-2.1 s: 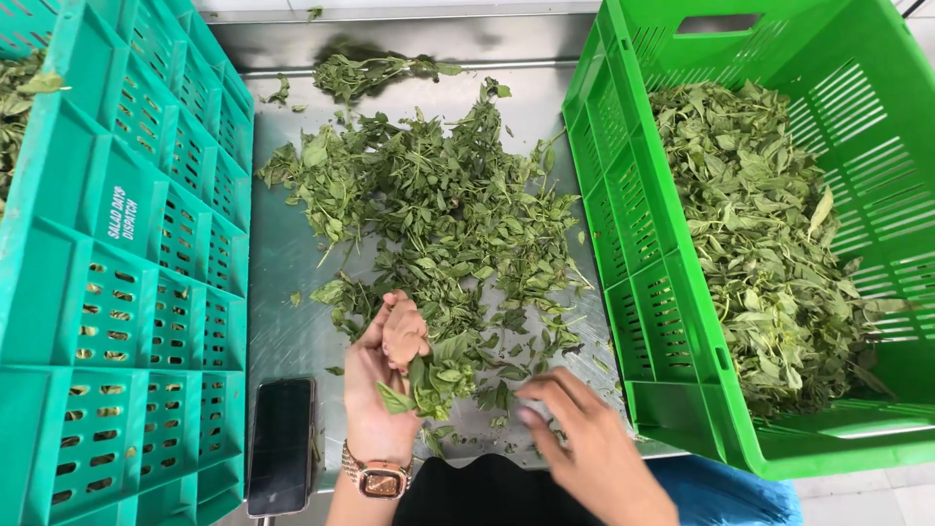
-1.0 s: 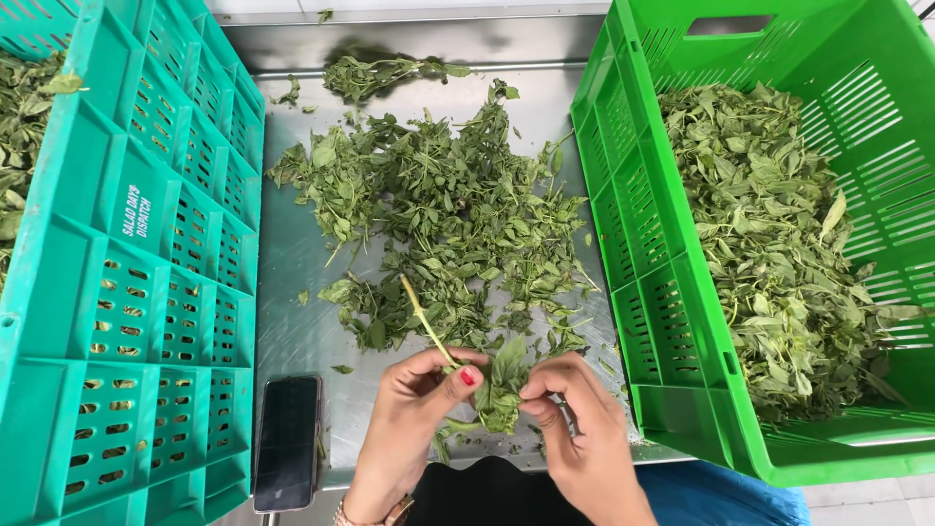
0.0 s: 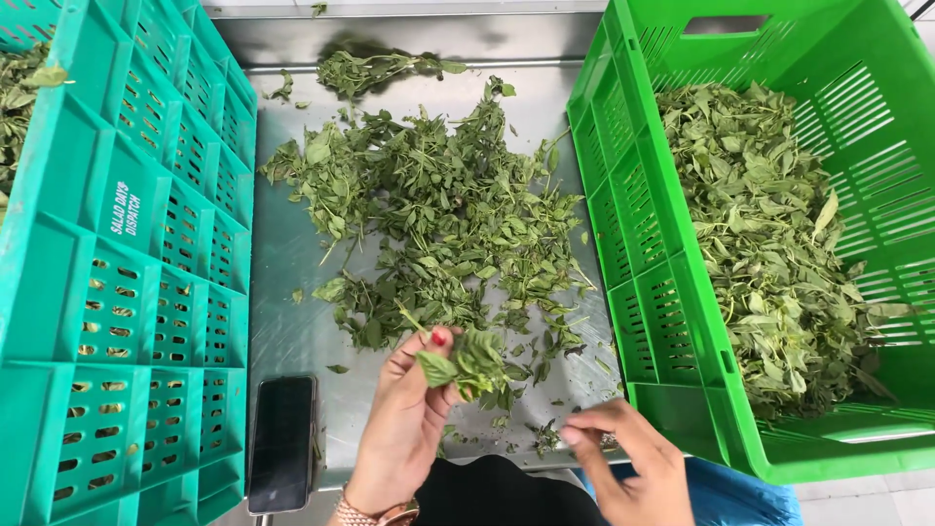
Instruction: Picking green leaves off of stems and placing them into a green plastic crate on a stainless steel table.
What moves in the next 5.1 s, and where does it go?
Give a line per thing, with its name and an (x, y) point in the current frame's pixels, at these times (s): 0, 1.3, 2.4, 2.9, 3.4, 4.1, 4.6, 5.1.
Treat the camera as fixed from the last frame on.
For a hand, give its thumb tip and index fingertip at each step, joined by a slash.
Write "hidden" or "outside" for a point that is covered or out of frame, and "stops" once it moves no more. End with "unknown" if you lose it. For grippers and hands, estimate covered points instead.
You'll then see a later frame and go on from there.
thick-stemmed leafy basil sprig: (467, 365) (495, 395) (532, 407) (506, 442) (500, 423) (498, 399) (501, 399) (509, 406)
left hand: (434, 346)/(445, 339) (465, 390)/(486, 372) (493, 389)/(527, 387) (493, 378)/(521, 375) (478, 364)/(495, 376) (452, 358)/(466, 374) (452, 363)/(464, 380) (456, 366)/(467, 385)
right hand: (569, 435)/(575, 417) (605, 471)/(594, 436) (576, 415)/(566, 384) (509, 409)/(511, 404) (523, 385)/(499, 384) (574, 380)/(565, 378) (533, 418)/(534, 402) (542, 426)/(543, 408)

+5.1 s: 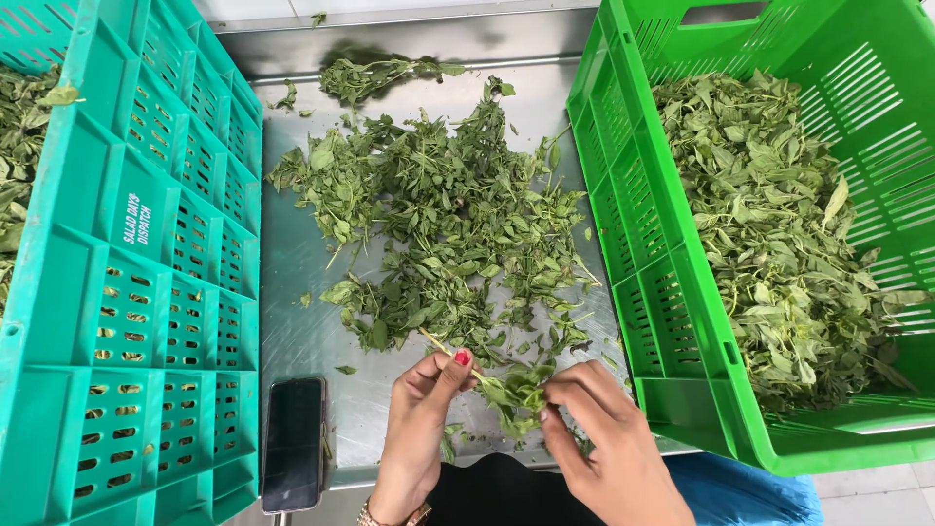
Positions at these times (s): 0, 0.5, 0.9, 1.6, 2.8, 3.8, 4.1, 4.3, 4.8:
thick-stemmed leafy basil sprig: (513, 397) (438, 378) (489, 449) (508, 463) (556, 447) hidden hidden hidden hidden
bare pale stem piece: hidden hidden hidden hidden (442, 335) (625, 451) (662, 475) hidden hidden
left hand: (460, 360)/(472, 378) (391, 345)/(399, 342) (476, 387)/(485, 389) (482, 389)/(504, 387) (444, 363)/(464, 370) (558, 397)/(573, 389) (583, 317)/(584, 305) (574, 326)/(575, 312) (566, 324)/(566, 315)
right hand: (545, 417)/(546, 399) (554, 467)/(546, 462) (511, 410)/(484, 400) (505, 421)/(482, 421) (570, 408)/(547, 424) (639, 498)/(645, 489) (675, 508)/(686, 489) (639, 497)/(643, 475) (600, 421)/(603, 409)

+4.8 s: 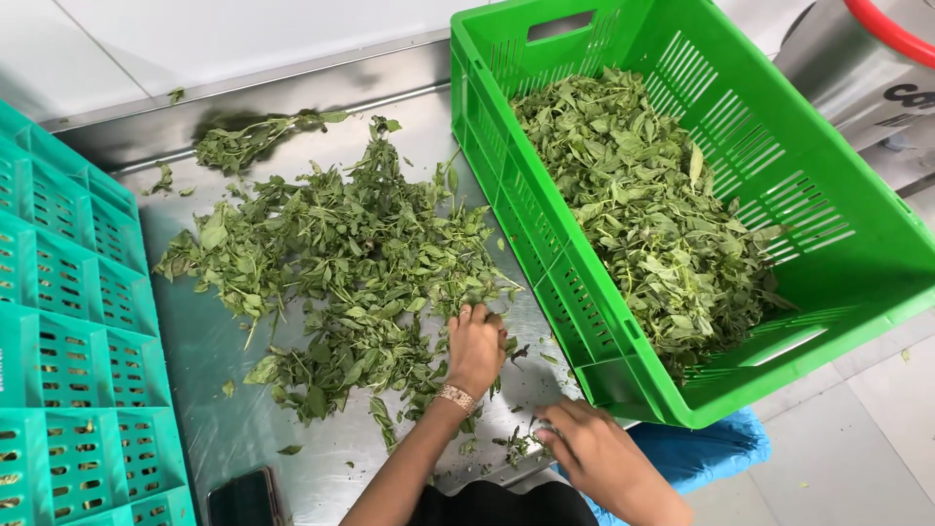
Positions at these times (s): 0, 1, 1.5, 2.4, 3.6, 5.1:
thin basil sprig with small leaves: hidden hidden hidden hidden (471, 387) (498, 436)
left hand: (502, 338)/(500, 330) (505, 388)/(521, 390) (516, 429)/(527, 419) (377, 337)/(388, 320) (428, 384)/(444, 357) (481, 436)/(485, 417)
right hand: (544, 433)/(546, 419) (513, 360)/(508, 361) (560, 384)/(561, 372) (644, 332)/(649, 330) (498, 412)/(508, 350) (505, 430)/(511, 418)

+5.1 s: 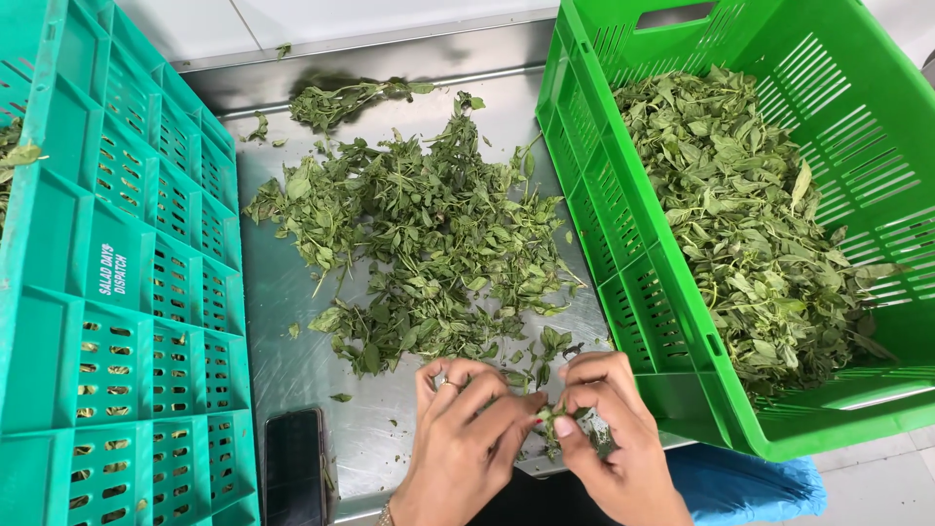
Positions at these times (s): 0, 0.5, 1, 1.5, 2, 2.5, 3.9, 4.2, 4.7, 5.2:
thin basil sprig with small leaves: (552, 424) (509, 381) (535, 414) (807, 330) hidden hidden hidden hidden hidden hidden
basil sprig with pointed leaves: hidden hidden hidden hidden (369, 350) (424, 372) (494, 373) (485, 378) (526, 377) (737, 270)
left hand: (534, 421)/(542, 403) (498, 391)/(499, 377) (515, 407)/(517, 381) (483, 408)/(495, 402) (364, 378)/(351, 358) (413, 385)/(410, 382) (494, 418)/(484, 383) (487, 407)/(480, 385) (447, 408)/(445, 393) (392, 360)/(380, 338)
right hand: (558, 419)/(567, 408) (694, 448)/(690, 434) (569, 416)/(559, 399) (834, 378)/(857, 374) (767, 376)/(776, 383) (756, 391)/(758, 386) (522, 379)/(503, 379) (516, 385)/(498, 384) (590, 362)/(565, 369) (725, 336)/(740, 320)

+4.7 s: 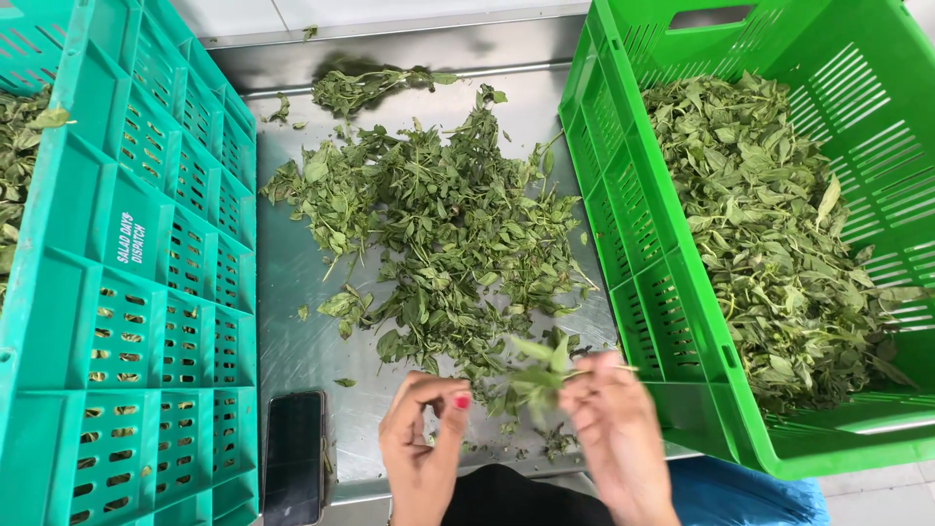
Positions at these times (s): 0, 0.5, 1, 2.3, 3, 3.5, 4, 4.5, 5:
basil sprig with pointed leaves: (544, 374) (772, 282) hidden hidden hidden hidden hidden hidden hidden
long-stemmed basil sprig: hidden hidden hidden (500, 352) (525, 370) (512, 407) (384, 370) (503, 376) (530, 376)
left hand: (464, 400)/(463, 384) (408, 347)/(398, 324) (427, 216)/(422, 183) (473, 316)/(484, 305) (461, 335)/(452, 330) (501, 363)/(491, 357) (347, 315)/(341, 310) (486, 374)/(497, 343) (512, 384)/(517, 369)
right hand: (611, 364)/(585, 369) (754, 349)/(771, 333) (703, 354)/(736, 331) (601, 377)/(605, 356) (578, 378)/(572, 372) (537, 405)/(513, 396) (508, 464)/(511, 476) (526, 393)/(518, 363) (560, 378)/(548, 362)

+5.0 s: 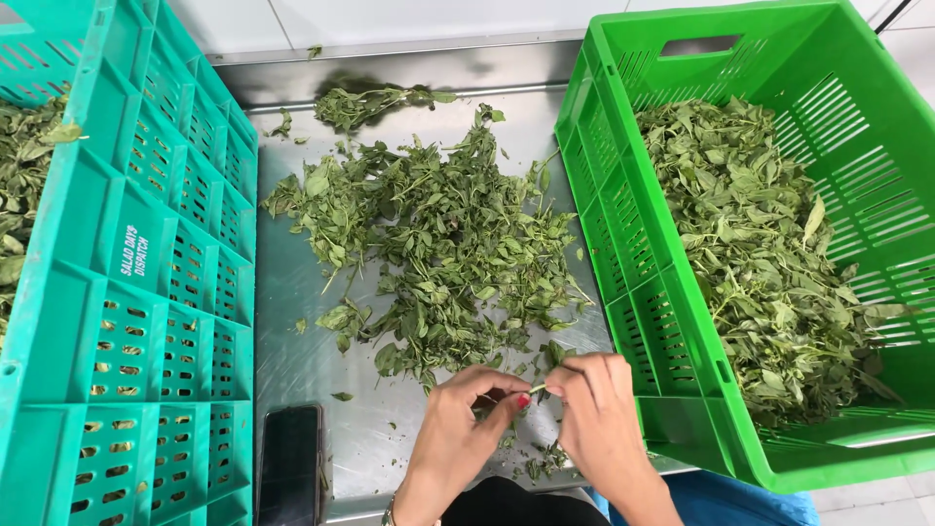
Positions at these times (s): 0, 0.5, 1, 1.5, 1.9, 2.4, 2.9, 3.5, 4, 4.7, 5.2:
long-stemmed basil sprig: (535, 392) (529, 396) (515, 421) (497, 446) (487, 396) (446, 357) (505, 422) hidden hidden hidden hidden
left hand: (517, 400)/(522, 384) (512, 415)/(515, 397) (501, 449)/(511, 444) (506, 444)/(494, 443) (466, 417)/(476, 415) (454, 380)/(458, 375) (508, 440)/(494, 413) (434, 329)/(438, 319) (411, 266)/(406, 269) (460, 247)/(478, 223) (407, 260)/(398, 260)
right hand: (564, 393)/(552, 378) (543, 401)/(544, 391) (543, 441)/(528, 430) (523, 431)/(512, 422) (508, 433)/(508, 427) (562, 475)/(559, 464) (534, 436)/(527, 430) (901, 443)/outside (796, 406)/(807, 403) (754, 384)/(760, 386) (732, 370)/(740, 369)

